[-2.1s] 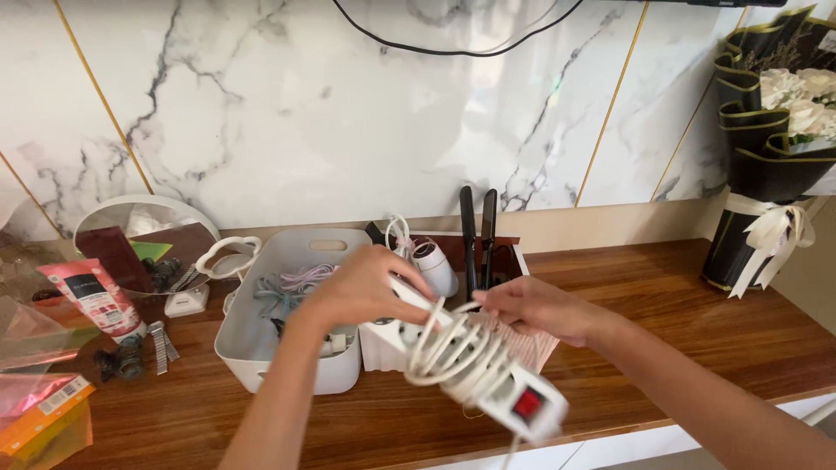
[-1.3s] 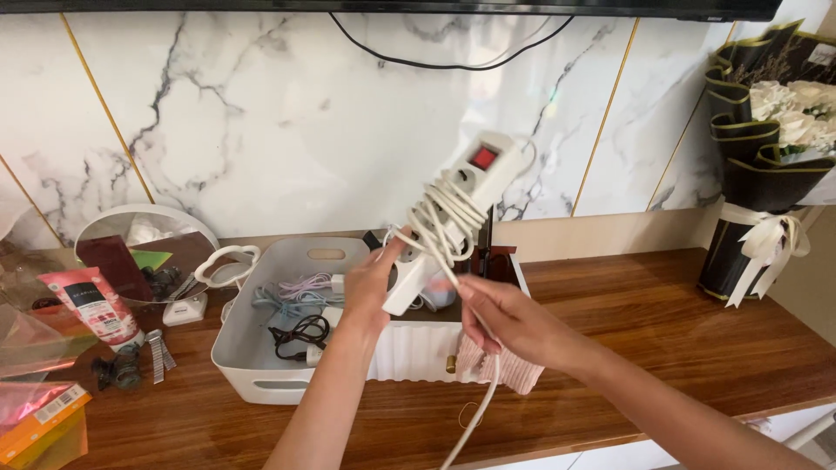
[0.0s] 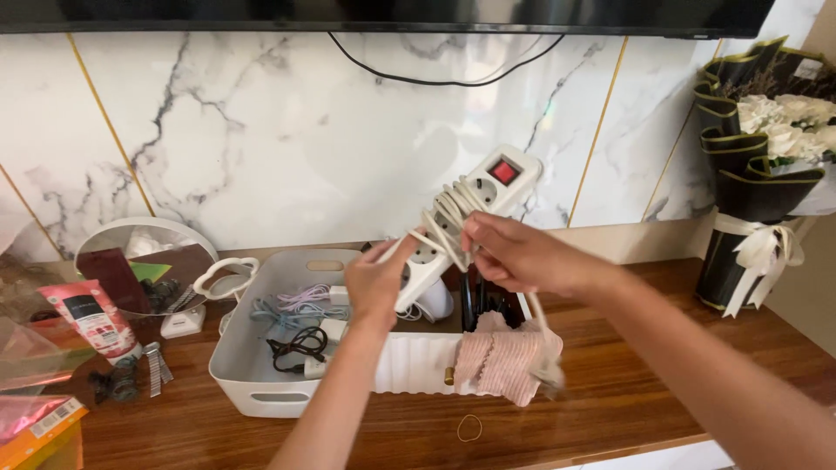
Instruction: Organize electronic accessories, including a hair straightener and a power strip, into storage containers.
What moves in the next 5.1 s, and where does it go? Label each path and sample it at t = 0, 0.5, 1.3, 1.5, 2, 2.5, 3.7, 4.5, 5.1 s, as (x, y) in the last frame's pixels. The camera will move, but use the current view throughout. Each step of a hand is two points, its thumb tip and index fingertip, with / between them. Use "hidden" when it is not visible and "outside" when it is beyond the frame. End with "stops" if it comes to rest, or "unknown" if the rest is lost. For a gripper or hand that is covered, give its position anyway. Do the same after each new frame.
white power strip with cord: (457, 222) (425, 205) (456, 210) (446, 212) (462, 214) (492, 215) (521, 249) (498, 281) (508, 280)
black hair straightener: (473, 298) (473, 298) (473, 298) (473, 298) (473, 298) (473, 298) (470, 249) (460, 260) (461, 265)
left hand: (417, 238)/(402, 242) (388, 235)/(415, 241) (418, 245)/(424, 250) (414, 247)/(428, 252) (443, 256)/(436, 244) (441, 280)/(434, 271) (475, 309)/(437, 281) (472, 316)/(428, 293) (480, 314)/(450, 301)
right hand: (468, 226)/(470, 261) (475, 266)/(491, 286) (477, 247)/(452, 220) (473, 240)/(448, 231) (455, 235)/(462, 202) (492, 227)/(496, 206) (520, 258)/(527, 244) (499, 286)/(521, 280) (497, 332)/(499, 317)

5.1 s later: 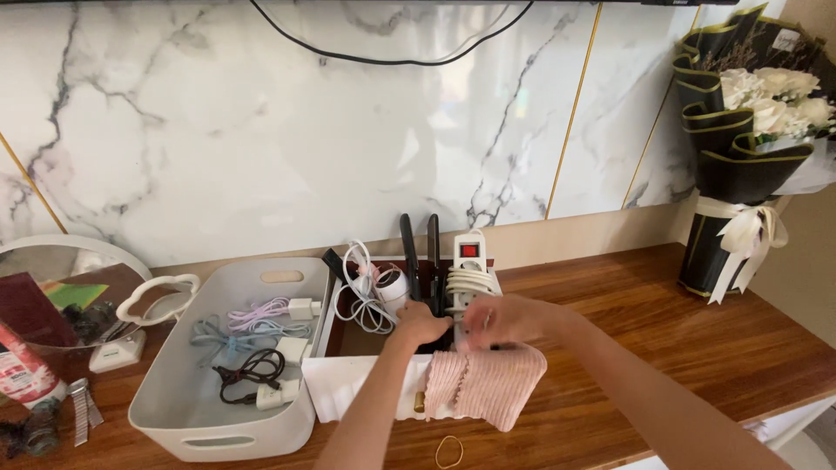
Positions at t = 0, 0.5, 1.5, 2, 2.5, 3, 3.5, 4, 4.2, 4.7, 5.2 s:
pink ribbed cloth: (485, 384) (486, 359) (583, 365) stops
white fluted drawer with gold knob: (417, 355) (417, 355) (423, 355) (434, 358) (446, 356) (448, 358) (437, 367) stops
black remote control: (334, 265) (334, 265) (334, 265) (334, 265) (334, 265) (334, 265) (312, 270) (288, 250) (262, 256) (248, 274) (188, 296)
left hand: (452, 322)/(419, 308) (454, 317)/(446, 304) (339, 329)/(297, 311) (339, 353)/(333, 352) (354, 353)/(331, 333) (349, 308)/(326, 319) (325, 269)/(313, 273) (283, 213)/(280, 211) (258, 222)/(254, 217) (256, 250)/(247, 241) (207, 270)/(196, 260)
right hand: (465, 350)/(469, 330) (485, 331)/(495, 324) (506, 346)/(523, 320) (521, 347)/(513, 332) (528, 335)/(518, 315) (526, 329)/(521, 309) (510, 318)/(507, 316) (505, 327)/(503, 325) (494, 322)/(496, 320) (382, 353)/(383, 349) (385, 357)/(389, 353)

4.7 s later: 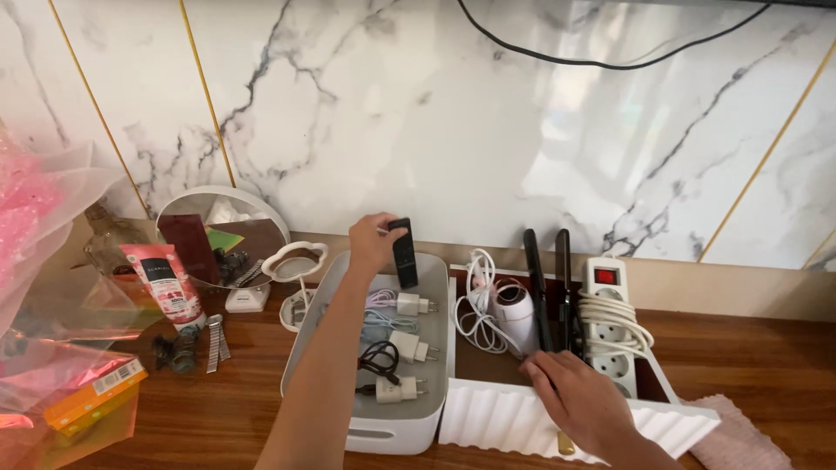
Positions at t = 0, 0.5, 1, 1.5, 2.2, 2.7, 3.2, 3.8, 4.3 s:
black remote control: (404, 253) (351, 263) (352, 265) (359, 264) (366, 270) stops
left hand: (404, 231)/(397, 220) (357, 240)/(350, 229) (348, 235)/(335, 235) (342, 241)/(330, 234) (364, 254)/(353, 233) (413, 313)/(389, 292) (433, 420)/(419, 393) (462, 443)/(458, 385) (471, 446)/(463, 418)
right hand: (536, 371)/(531, 365) (530, 373)/(527, 369) (526, 369)/(525, 366) (531, 372)/(529, 377) (531, 380)/(538, 383) (551, 368)/(560, 360) (553, 379)/(554, 398) (542, 430)/(552, 403) (552, 438)/(558, 408)

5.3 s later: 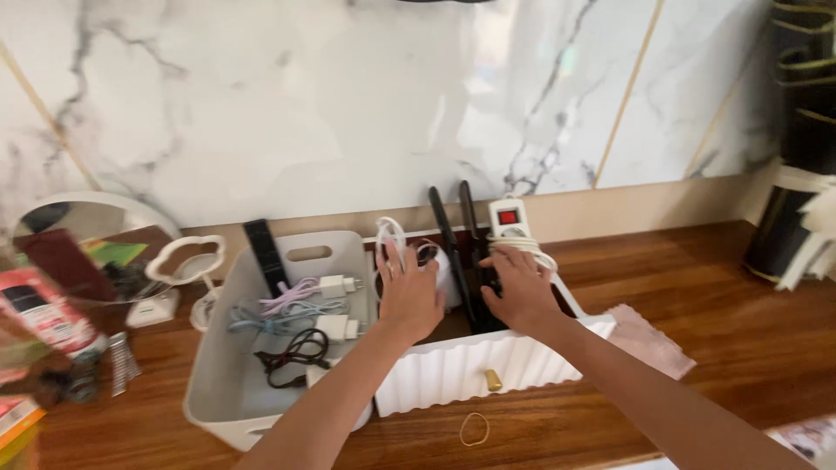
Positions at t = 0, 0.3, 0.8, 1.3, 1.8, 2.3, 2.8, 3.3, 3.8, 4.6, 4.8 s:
white power strip with cord: (517, 248) (509, 248) (510, 253) (510, 247) (511, 249) (510, 247) (510, 247) (513, 250) (526, 280) stops
black hair straightener: (464, 258) (458, 251) (453, 245) (457, 246) (461, 247) (460, 251) (465, 250) (470, 254) (471, 271) stops
left hand: (439, 292)/(432, 264) (479, 271)/(463, 250) (491, 273)/(452, 239) (482, 255)/(439, 232) (479, 235)/(430, 219) (469, 233)/(441, 223) (480, 237)/(437, 209) (485, 246)/(439, 202) (439, 230)/(431, 214) (381, 283)/(382, 246) (404, 341)/(390, 312)
right hand: (484, 289)/(485, 262) (490, 288)/(488, 273) (494, 292)/(486, 266) (504, 279)/(494, 259) (501, 281)/(493, 264) (498, 282)/(493, 267) (496, 282)/(492, 267) (500, 284)/(496, 268) (516, 274)/(506, 267) (460, 302)/(446, 284) (464, 323)/(451, 303)

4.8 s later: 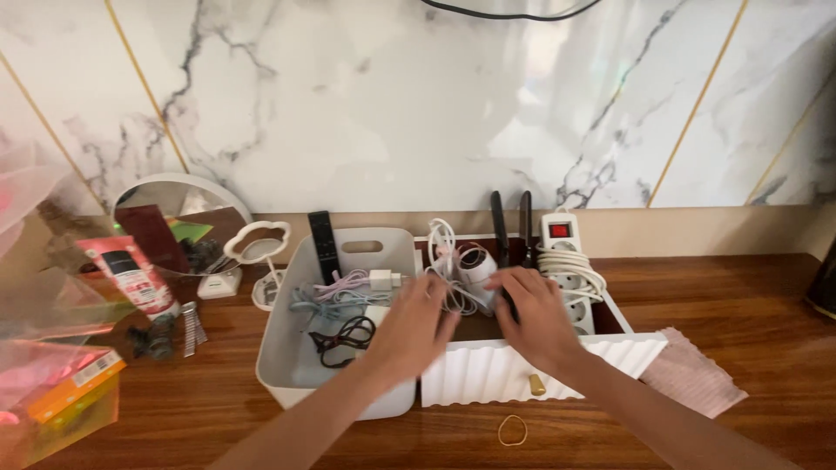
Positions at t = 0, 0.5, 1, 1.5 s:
left hand: (450, 311)/(439, 288) (356, 340)/(360, 344) (281, 301)/(286, 279) (287, 303)/(291, 274)
right hand: (502, 303)/(492, 285) (566, 308)/(560, 306) (605, 277)/(592, 268) (607, 274)/(589, 270)

